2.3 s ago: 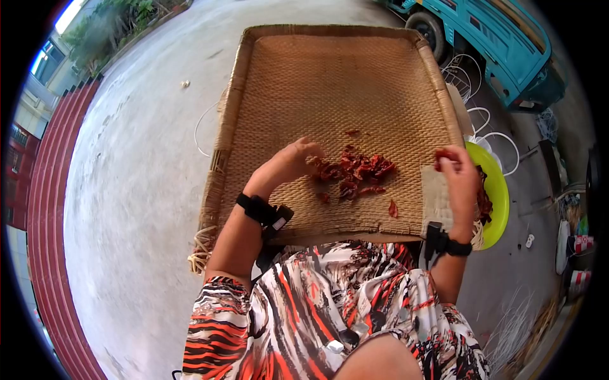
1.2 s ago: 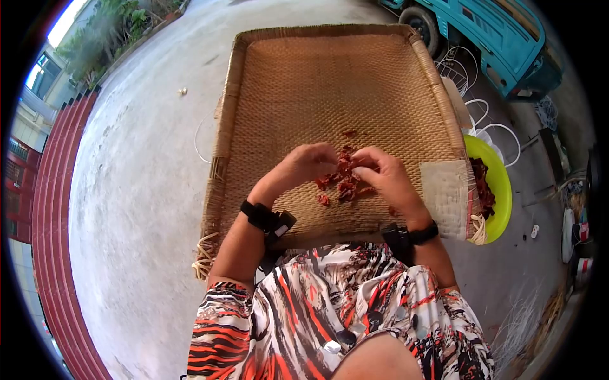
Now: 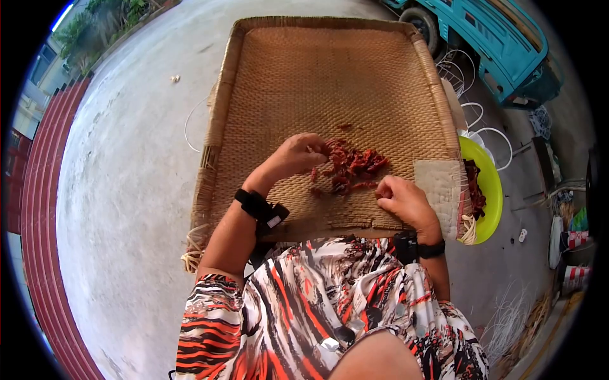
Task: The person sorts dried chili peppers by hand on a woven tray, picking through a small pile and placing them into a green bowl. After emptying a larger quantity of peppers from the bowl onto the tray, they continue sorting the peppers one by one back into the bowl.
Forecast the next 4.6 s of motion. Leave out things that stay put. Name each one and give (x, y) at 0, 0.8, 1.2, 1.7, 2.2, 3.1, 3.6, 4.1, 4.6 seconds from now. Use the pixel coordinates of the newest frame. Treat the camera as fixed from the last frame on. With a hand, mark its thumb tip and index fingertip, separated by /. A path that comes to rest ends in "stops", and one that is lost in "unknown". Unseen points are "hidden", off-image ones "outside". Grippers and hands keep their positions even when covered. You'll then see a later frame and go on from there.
dried red chili pepper: (381, 194) (467, 159) hidden hidden hidden hidden hidden hidden hidden
dried red chili pepper: hidden hidden (339, 162) (459, 148) hidden hidden hidden hidden hidden
left hand: (323, 159)/(325, 153) (332, 155)/(336, 154) (335, 169)/(332, 171) (309, 166)/(309, 150) (306, 171)/(306, 162) (329, 174)/(331, 168) (334, 167)/(329, 168) (335, 163)/(324, 168) (337, 158)/(332, 165)
right hand: (382, 203)/(386, 197) (465, 157)/(471, 150) (344, 167)/(345, 155) (462, 154)/(464, 149) (407, 159)/(411, 155) (368, 159)/(367, 155) (403, 150)/(403, 145) (447, 152)/(452, 145) (342, 169)/(341, 166)

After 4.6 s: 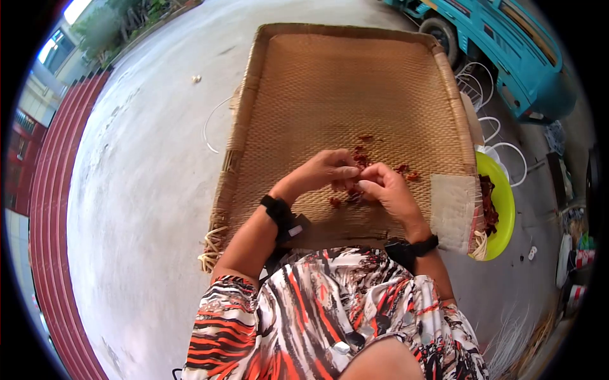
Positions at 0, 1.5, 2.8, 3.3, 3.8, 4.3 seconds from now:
left hand: (358, 169)/(352, 176) (352, 186)/(354, 178) (344, 182)/(349, 168) (361, 178)/(356, 176) (349, 179)/(348, 173) (335, 194)/(338, 182)
right hand: (362, 181)/(361, 177) (374, 181)/(373, 173) (505, 189)/(497, 178) (369, 179)/(371, 169) (433, 159)/(426, 159) (442, 168)/(438, 165)

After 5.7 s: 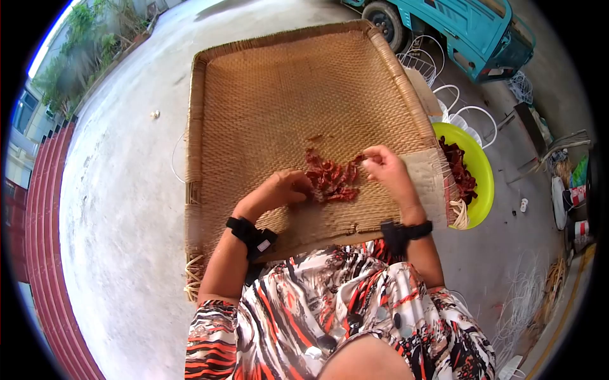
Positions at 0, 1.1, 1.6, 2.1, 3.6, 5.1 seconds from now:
dried red chili pepper: hidden hidden hidden hidden (344, 176) (364, 158)
left hand: (304, 196)/(307, 185) (310, 186)/(307, 181) (310, 181)/(305, 184) (316, 195)/(317, 193) (321, 194)/(328, 179) (304, 172)/(305, 167)
right hand: (363, 160)/(363, 154) (441, 141)/(435, 138) (342, 181)/(344, 167) (323, 185)/(324, 181) (355, 180)/(352, 174) (369, 159)/(366, 152)

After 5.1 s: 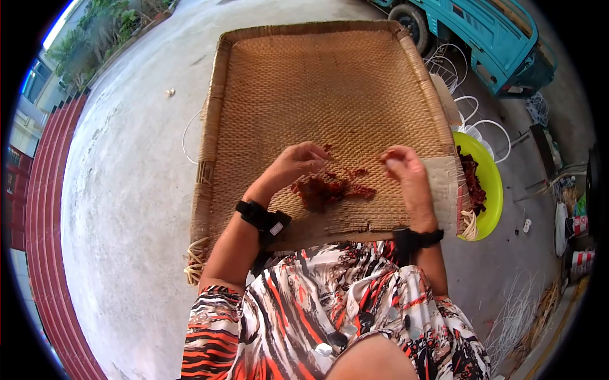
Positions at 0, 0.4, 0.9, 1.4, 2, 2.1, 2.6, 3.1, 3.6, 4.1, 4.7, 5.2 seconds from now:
dried red chili pepper: hidden hidden hidden hidden (351, 167) (388, 151) hidden hidden hidden hidden hidden hidden
left hand: (324, 164)/(325, 159) (316, 186)/(318, 181) (322, 176)/(324, 172) (326, 170)/(328, 170) (334, 175)/(333, 171) (332, 180)/(332, 173) (326, 195)/(327, 187) (334, 180)/(337, 172) (334, 175)/(337, 173) (341, 180)/(342, 175) (343, 173)/(341, 172) (346, 192)/(352, 181)
right hand: (390, 159)/(388, 152) (423, 157)/(419, 153) (367, 191)/(369, 183) (470, 150)/(457, 143) (357, 168)/(357, 168) (391, 152)/(388, 153) (371, 185)/(373, 177) (361, 192)/(360, 183) (413, 156)/(408, 155) (352, 175)/(350, 172) (380, 165)/(379, 161) (403, 158)/(401, 156)

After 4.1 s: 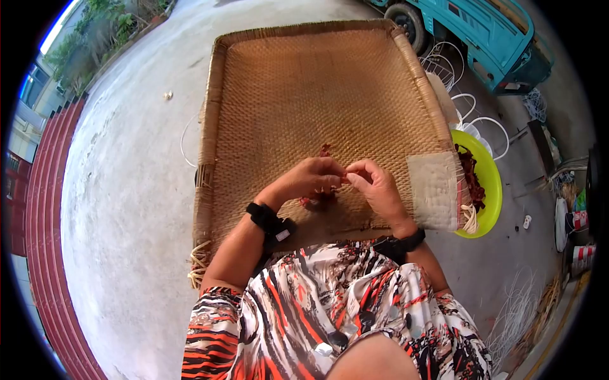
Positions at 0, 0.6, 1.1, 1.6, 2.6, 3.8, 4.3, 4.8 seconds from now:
left hand: (340, 179)/(341, 175) (342, 172)/(340, 171) (346, 192)/(351, 180) (342, 191)/(354, 180) (322, 175)/(330, 157) (313, 184)/(316, 177) (330, 177)/(328, 175) (301, 182)/(297, 175)
right hand: (351, 175)/(349, 171) (379, 164)/(378, 160) (402, 156)/(399, 154) (393, 157)/(389, 153) (458, 150)/(450, 146) (461, 150)/(452, 144) (342, 168)/(341, 167) (460, 152)/(451, 144)

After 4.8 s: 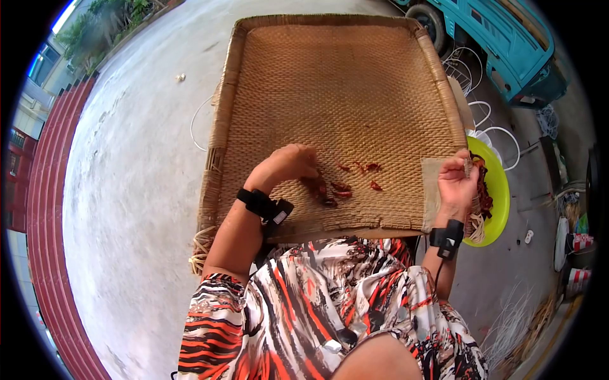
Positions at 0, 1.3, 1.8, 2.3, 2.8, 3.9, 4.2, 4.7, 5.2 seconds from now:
small bunch of dried red chilies: (332, 191) (332, 191) (332, 191) (332, 191) (332, 191) (339, 181) (342, 176) (347, 170) hidden
left hand: (314, 174)/(310, 166) (314, 185)/(317, 176) (337, 174)/(334, 174) (340, 168)/(339, 167) (345, 163)/(341, 161) (341, 173)/(340, 167) (336, 175)/(337, 171) (348, 158)/(348, 158) (329, 193)/(322, 182)
right hand: (474, 159)/(467, 150) (477, 160)/(471, 156) (353, 171)/(354, 163) (350, 172)/(346, 165) (346, 172)/(343, 168) (349, 189)/(348, 170) (348, 190)/(346, 173) (350, 171)/(348, 168) (497, 166)/(487, 156)

